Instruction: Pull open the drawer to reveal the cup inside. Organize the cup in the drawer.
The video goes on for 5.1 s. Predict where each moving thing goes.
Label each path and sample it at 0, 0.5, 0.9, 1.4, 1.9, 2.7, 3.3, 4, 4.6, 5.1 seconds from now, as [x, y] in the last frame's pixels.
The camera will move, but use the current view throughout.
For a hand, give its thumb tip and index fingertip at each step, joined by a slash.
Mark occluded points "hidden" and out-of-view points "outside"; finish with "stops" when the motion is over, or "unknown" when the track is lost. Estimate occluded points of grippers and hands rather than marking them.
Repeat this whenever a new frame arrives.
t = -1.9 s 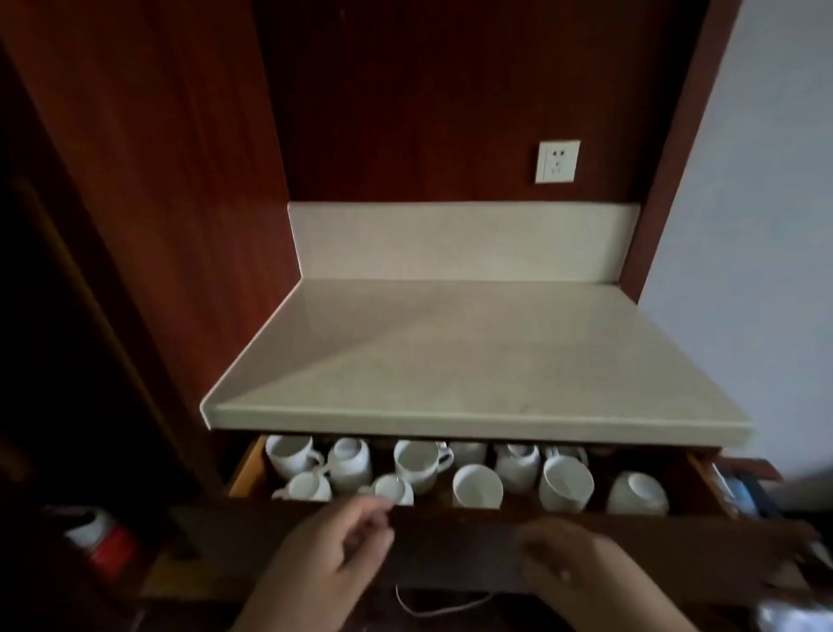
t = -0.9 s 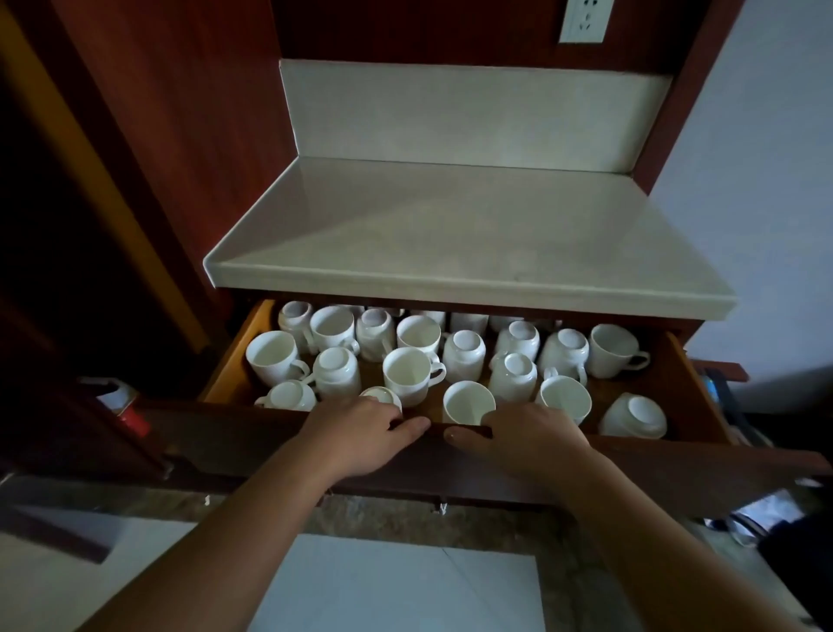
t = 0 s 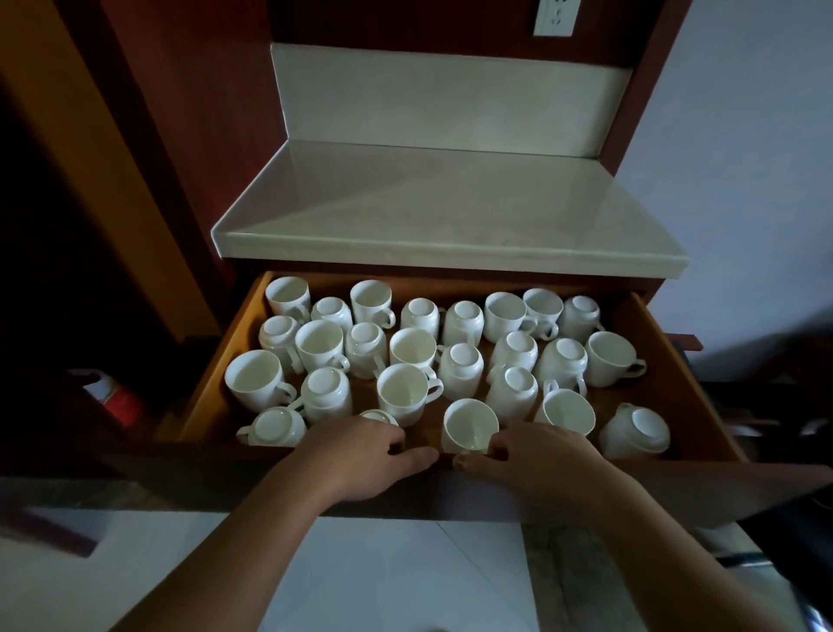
white cup: [289, 297] [289, 297] [289, 297] [289, 297] [284, 286] [261, 252] [261, 252] [280, 280] stops
white cup: [332, 314] [332, 314] [332, 314] [332, 314] [324, 306] [321, 285] [300, 279] [324, 287] [319, 289] [314, 303]
left hand: [436, 449]/[388, 465] [414, 418]/[396, 430] [310, 320]/[309, 323] [278, 313]/[299, 297] [284, 310]/[300, 292] [320, 294]/[317, 262] [310, 255]/[310, 262] [277, 293]/[292, 282] [287, 310]/[297, 292] [288, 300]/[299, 283]
right hand: [458, 461]/[504, 474] [458, 427]/[490, 450] [390, 339]/[396, 343] [315, 303]/[324, 290] [311, 316]/[328, 300] [319, 275]/[336, 266] [308, 271]/[325, 257] [310, 290]/[338, 270] [303, 299]/[333, 275] [305, 317]/[327, 285]

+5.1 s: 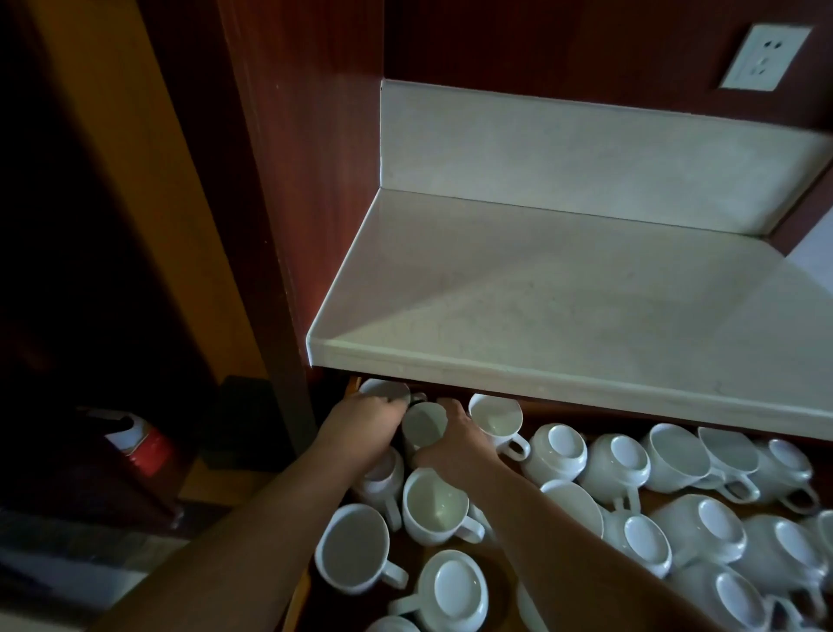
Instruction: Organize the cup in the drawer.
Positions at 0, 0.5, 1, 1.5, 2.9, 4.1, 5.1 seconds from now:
white cup: [384, 394] [384, 393] [383, 393] [384, 395] [383, 393] [383, 398] [382, 411]
white cup: [496, 421] [496, 421] [496, 421] [496, 421] [493, 437] [507, 434] [487, 433]
left hand: [387, 419]/[401, 393] [389, 412]/[409, 383] [389, 423]/[418, 379] [388, 421]/[418, 377] [412, 441]/[424, 414] [377, 433]/[405, 399] [442, 438]/[446, 442]
right hand: [415, 456]/[439, 400] [416, 448]/[440, 401] [422, 440]/[455, 401] [419, 436]/[435, 408] [478, 454]/[508, 418] [419, 442]/[444, 417] [478, 452]/[495, 419]

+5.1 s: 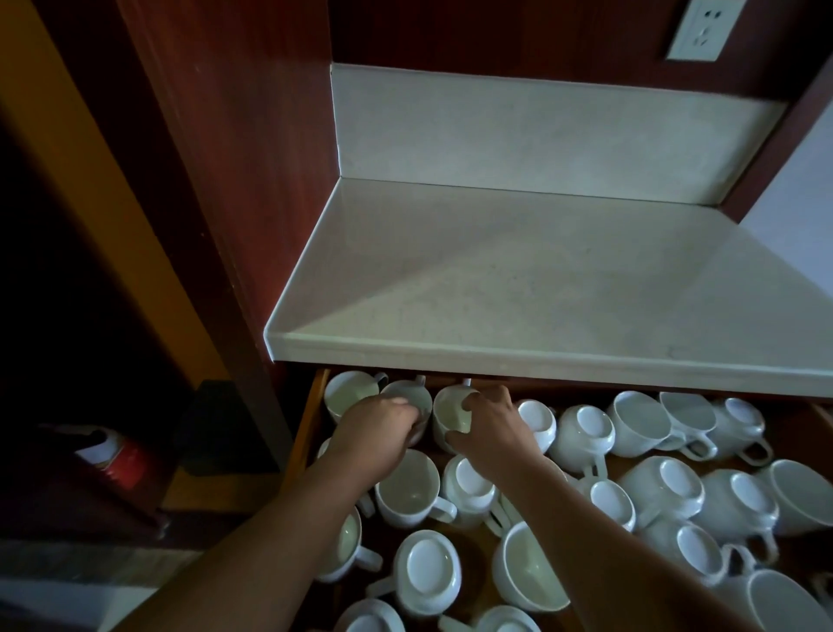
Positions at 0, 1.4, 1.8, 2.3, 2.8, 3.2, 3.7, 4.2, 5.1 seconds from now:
white cup: [534, 424] [552, 437] [563, 438] [555, 440] [533, 438] [552, 432] [574, 434] [589, 439] [579, 430]
white cup: [582, 438] [596, 446] [599, 466] [592, 469] [615, 438] [627, 442] [620, 449] [639, 466] [660, 451]
left hand: [411, 423]/[416, 426] [572, 455]/[549, 409] [591, 455]/[556, 405] [567, 422]/[534, 424] [521, 415]/[531, 422] [547, 401]/[567, 427] [606, 428]/[557, 418] [616, 452]/[576, 406] [607, 443]/[561, 401]
right hand: [448, 434]/[464, 401] [613, 442]/[590, 418] [613, 465]/[592, 430] [601, 468]/[588, 434] [621, 430]/[617, 429] [647, 438]/[609, 440] [638, 425]/[611, 435] [654, 444]/[621, 438] [658, 439]/[660, 417]

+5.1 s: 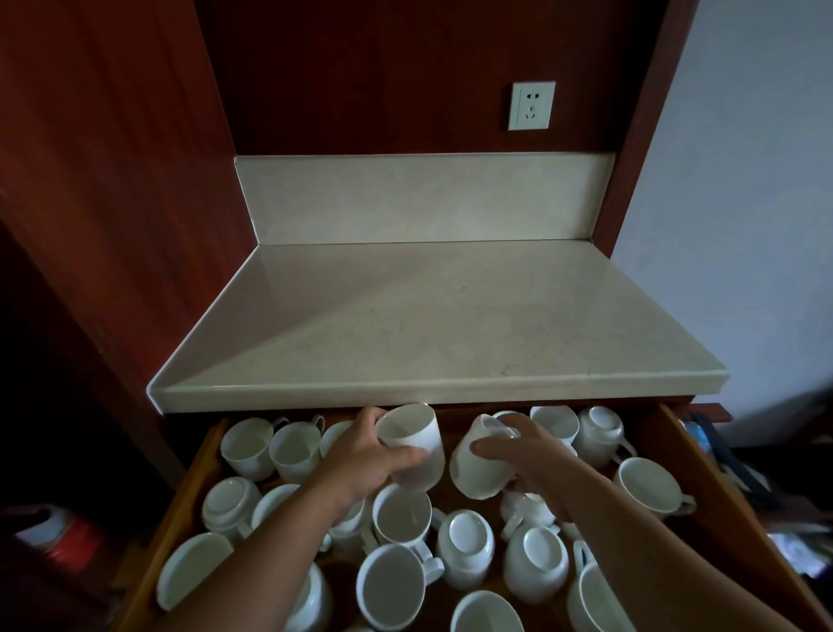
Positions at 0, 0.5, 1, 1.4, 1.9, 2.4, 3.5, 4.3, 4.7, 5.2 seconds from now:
white cup: [411, 446] [420, 443] [431, 444] [423, 449] [410, 443] stops
white cup: [483, 457] [481, 453] [469, 461] [455, 458] [443, 449] [438, 438] [465, 429] stops
white cup: [509, 421] [509, 421] [509, 421] [509, 421] [509, 421] [509, 421] [525, 433] [506, 438] [507, 436] [501, 432]
white cup: [556, 426] [556, 426] [556, 426] [556, 426] [556, 426] [556, 426] [558, 425] [555, 429] [554, 432] [543, 439]
left hand: [427, 454]/[402, 422] [437, 454]/[409, 419] [442, 465]/[421, 425] [430, 469]/[410, 432] [419, 448]/[400, 420] [407, 457]/[396, 414] [501, 449]/[499, 451] [513, 453]/[514, 448] [523, 456]/[517, 448] [507, 446]/[502, 452]
right hand: [474, 446]/[487, 427] [461, 464]/[485, 417] [458, 484]/[475, 441] [431, 480]/[464, 438] [432, 472]/[464, 427] [421, 462]/[458, 430] [573, 437]/[565, 417] [581, 437]/[557, 434] [593, 439]/[571, 435] [557, 452]/[551, 446]

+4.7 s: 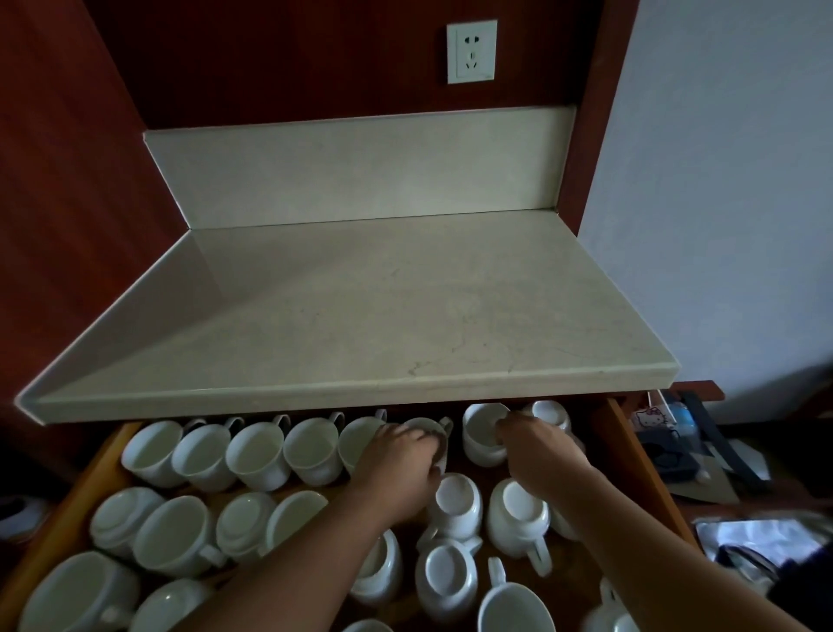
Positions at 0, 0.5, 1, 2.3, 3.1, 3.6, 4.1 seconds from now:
white cup: [485, 433] [468, 442] [468, 441] [478, 444] stops
left hand: [440, 463]/[438, 453] [425, 451]/[422, 457] [398, 470]/[403, 433] [296, 472]/[307, 454] [285, 476]/[298, 474] [242, 472]/[266, 460] [236, 483]/[266, 459]
right hand: [524, 441]/[503, 436] [480, 457]/[478, 449] [457, 458]/[476, 423] [355, 474]/[358, 456] [369, 469]/[367, 468] [380, 457]/[383, 449] [375, 463]/[379, 446]

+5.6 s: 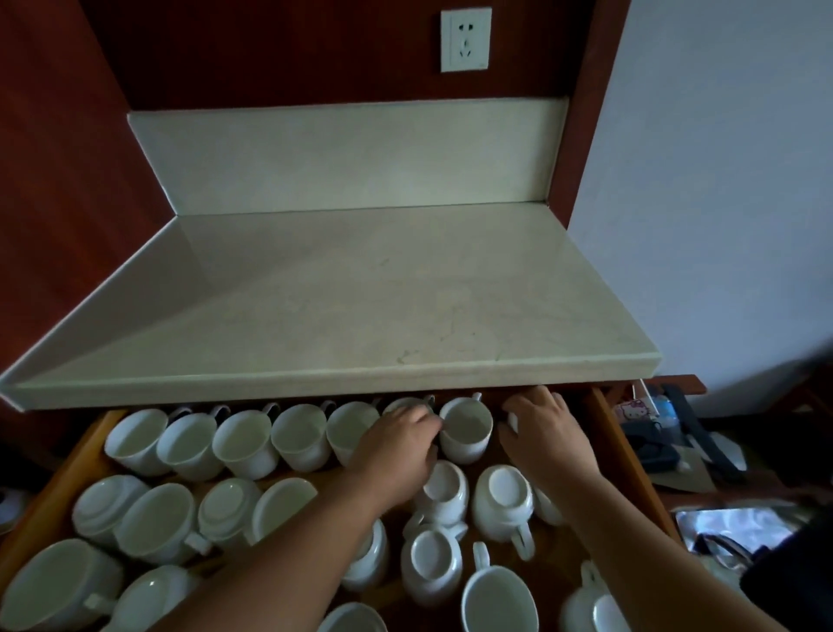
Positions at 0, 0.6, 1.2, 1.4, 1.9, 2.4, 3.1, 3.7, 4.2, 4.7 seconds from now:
white cup: [465, 429] [469, 422] [475, 416] [472, 415] [465, 414] [465, 414] [470, 423] [472, 423] [433, 436] [381, 452]
white cup: [521, 420] [527, 418] [527, 428] [526, 422] [526, 442] [527, 432] [511, 426] [514, 421] [526, 418] [526, 418]
left hand: [431, 441]/[436, 434] [470, 443]/[473, 444] [505, 442]/[505, 412] [537, 419]/[516, 401] [527, 403]/[537, 416] [497, 385]/[524, 444] [460, 449]/[468, 450] [460, 446]/[473, 443] [347, 439]/[351, 423] [72, 516]/[79, 480]
right hand: [502, 421]/[502, 408] [524, 420]/[553, 392] [518, 444]/[538, 407] [518, 441]/[534, 386] [517, 433]/[533, 370] [527, 472]/[546, 397] [501, 448]/[529, 394] [509, 437]/[540, 407] [406, 433]/[415, 414] [160, 511]/[175, 489]

